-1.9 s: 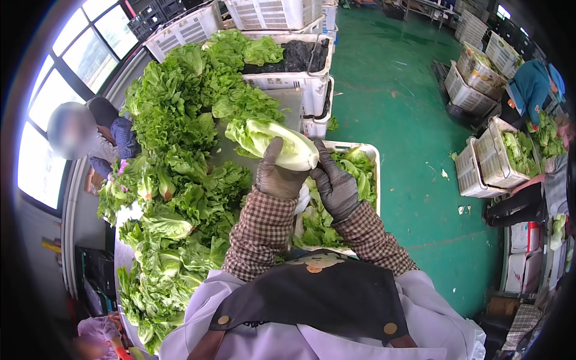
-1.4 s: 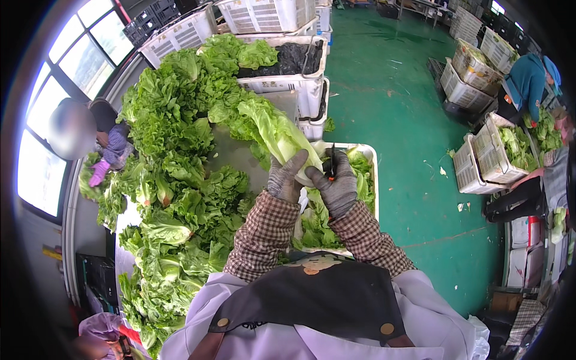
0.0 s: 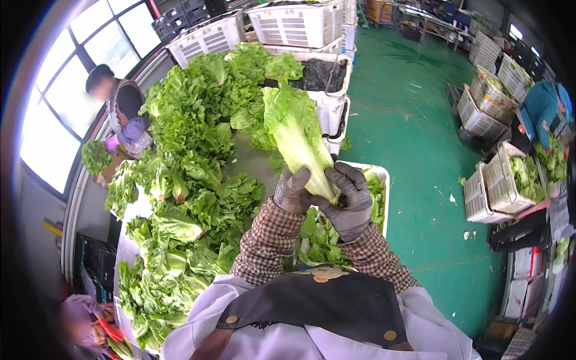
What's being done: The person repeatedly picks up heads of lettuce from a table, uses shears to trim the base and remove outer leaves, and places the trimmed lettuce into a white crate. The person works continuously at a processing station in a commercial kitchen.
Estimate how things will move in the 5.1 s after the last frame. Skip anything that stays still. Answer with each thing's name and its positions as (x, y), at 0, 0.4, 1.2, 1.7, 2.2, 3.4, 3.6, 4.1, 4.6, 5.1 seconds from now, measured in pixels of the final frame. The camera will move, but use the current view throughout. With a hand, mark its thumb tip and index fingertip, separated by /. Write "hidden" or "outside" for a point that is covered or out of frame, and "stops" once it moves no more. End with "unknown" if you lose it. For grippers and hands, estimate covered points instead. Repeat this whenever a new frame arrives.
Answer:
romaine lettuce head: (298, 139) (289, 139) (298, 144) (267, 155) (271, 170) (258, 184) (259, 188) (265, 162) (250, 176) (102, 245)
knife with orange and black handle: (338, 191) (341, 197) (346, 210) (346, 208) (345, 206) hidden hidden hidden (321, 235) (333, 234)
left hand: (301, 172)/(317, 145) (318, 187)/(311, 139) (313, 198)/(322, 149) (279, 186)/(294, 152) (299, 181)/(293, 153) (260, 194)/(284, 155) (248, 197)/(285, 153) (289, 195)/(288, 156) (263, 177)/(277, 165) (124, 249)/(113, 245)
right hand: (317, 200)/(331, 173) (328, 194)/(335, 175) (335, 190)/(339, 168) (311, 209)/(324, 180) (353, 175)/(355, 172) (318, 213)/(326, 195) (317, 216)/(326, 199) (319, 208)/(328, 196) (323, 196)/(319, 206) (315, 210)/(316, 212)

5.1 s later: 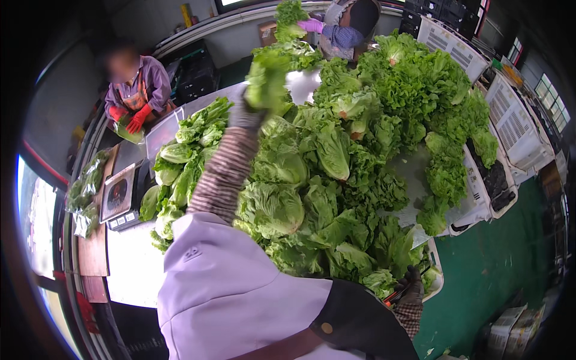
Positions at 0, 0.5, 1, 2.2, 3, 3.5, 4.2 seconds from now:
romaine lettuce head: (267, 79) (209, 132) (217, 130) hidden hidden hidden hidden
knife with orange and black handle: (399, 292) (390, 292) (393, 287) (405, 242) (413, 263) (460, 295) (447, 274)
romaine lettuce head: (392, 245) (392, 245) (392, 245) (398, 220) (412, 228) (477, 253) (487, 285)
left hand: (265, 104)/(258, 88) (192, 152)/(177, 141) (351, 156)/(349, 126) (390, 192)/(374, 183) (402, 193)/(389, 192) (472, 207)/(461, 204) (475, 246)/(481, 256)
right hand: (414, 266)/(410, 266) (401, 267)/(400, 271) (401, 266)/(398, 267) (401, 245)/(405, 248) (410, 257)/(409, 258) (462, 286)/(467, 282) (442, 272)/(453, 273)

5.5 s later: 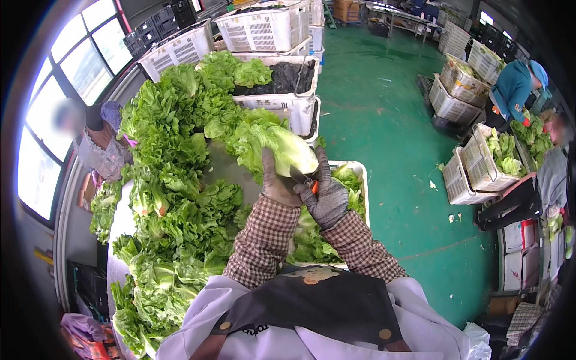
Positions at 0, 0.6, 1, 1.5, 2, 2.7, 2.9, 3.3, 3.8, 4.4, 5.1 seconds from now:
knife with orange and black handle: (309, 183) (311, 181) (319, 197) (336, 183) (333, 179) (348, 166) (363, 168) (335, 187) (346, 167) (364, 161) (331, 188)
romaine lettuce head: (275, 147) (271, 153) (278, 146) (304, 152) (291, 153) (309, 159) (292, 155) (272, 152) (291, 159) (276, 153) (277, 146)
left hand: (259, 150)/(292, 140) (257, 154)/(285, 145) (266, 162)/(291, 142) (292, 161)/(298, 161) (293, 169)/(304, 154) (311, 184)/(310, 158) (295, 170)/(300, 157) (272, 161)/(291, 145) (292, 178)/(301, 154) (292, 174)/(298, 151) (286, 167)/(294, 147)
right hand: (296, 187)/(321, 150) (313, 169)/(313, 148) (331, 159)/(312, 175) (319, 173)/(324, 167) (322, 166)/(325, 163) (331, 153)/(336, 151) (348, 149)/(354, 149) (333, 155)/(334, 151) (323, 164)/(338, 151) (353, 150)/(356, 149) (328, 160)/(320, 159)

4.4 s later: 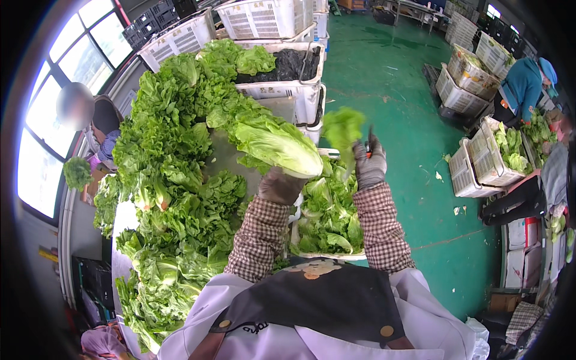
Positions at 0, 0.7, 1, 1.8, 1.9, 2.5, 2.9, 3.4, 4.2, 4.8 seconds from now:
knife with orange and black handle: (369, 153) (335, 182) (334, 183) (305, 177) (305, 174) (320, 189) (312, 192) (322, 185) (290, 181) (313, 196)
romaine lettuce head: (277, 146) (277, 139) (280, 143) (276, 154) (271, 154) (255, 157) (261, 145) (264, 148) (262, 157) (258, 143)
left hand: (294, 168)/(300, 144) (287, 162)/(295, 140) (283, 167)/(299, 141) (260, 156)/(288, 144) (257, 160)/(285, 144) (273, 182)/(282, 147) (264, 177)/(280, 147) (264, 178)/(276, 145) (255, 159)/(289, 148) (277, 182)/(283, 144)
right hand: (358, 141)/(361, 140) (332, 153)/(323, 151) (319, 167)/(320, 160) (299, 182)/(317, 145) (299, 180)/(311, 147) (294, 178)/(306, 156) (288, 187)/(298, 160) (302, 179)/(309, 164) (282, 190)/(302, 148) (307, 169)/(298, 164)

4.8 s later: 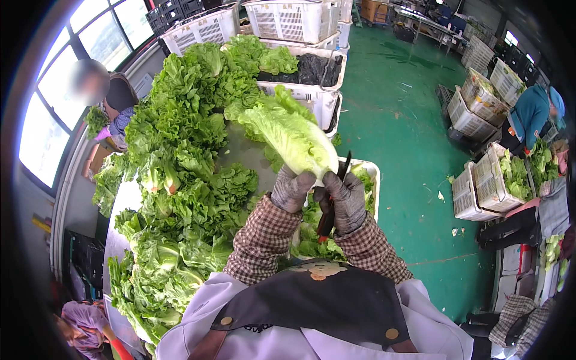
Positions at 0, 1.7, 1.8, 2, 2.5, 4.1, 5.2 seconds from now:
knife with orange and black handle: (335, 196) (303, 186) (302, 186) (311, 196) (330, 187) (320, 230) (303, 198)
romaine lettuce head: (290, 137) (286, 163) (285, 163) (285, 159) (292, 149) (121, 292) hidden
left hand: (308, 177)/(312, 142) (262, 157)/(298, 155) (261, 157)/(297, 155) (262, 158)/(288, 148) (264, 174)/(297, 145) (147, 254)/(131, 256) (246, 182)/(240, 189)
right hand: (335, 169)/(323, 164) (298, 192)/(318, 157) (298, 192)/(317, 157) (318, 179)/(318, 158) (304, 189)/(318, 161) (303, 213)/(303, 217) (300, 202)/(309, 201)

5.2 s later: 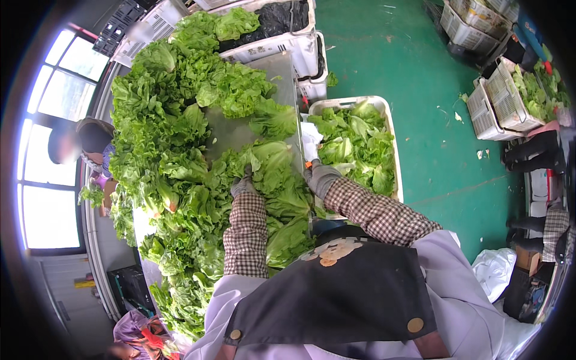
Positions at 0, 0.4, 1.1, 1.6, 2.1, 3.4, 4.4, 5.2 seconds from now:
knife with orange and black handle: (308, 165) (297, 163) (299, 164) (357, 124) (374, 106) (377, 104) (376, 120) (358, 133)
romaine lettuce head: (273, 166) (273, 166) (270, 166) (283, 117) (324, 78) (288, 103) (269, 107) (287, 113)
left hand: (242, 166)/(241, 174) (238, 170)/(240, 175) (248, 166)/(245, 172) (260, 117)/(256, 122) (268, 73)/(277, 74) (272, 120)/(300, 98) (252, 135)/(293, 92) (296, 137)/(291, 105)
right hand: (306, 170)/(316, 165) (298, 181)/(305, 175) (295, 172)/(306, 166) (345, 134)/(345, 129) (366, 78)/(362, 87) (359, 98)/(368, 91) (359, 111)/(362, 98) (335, 130)/(337, 117)

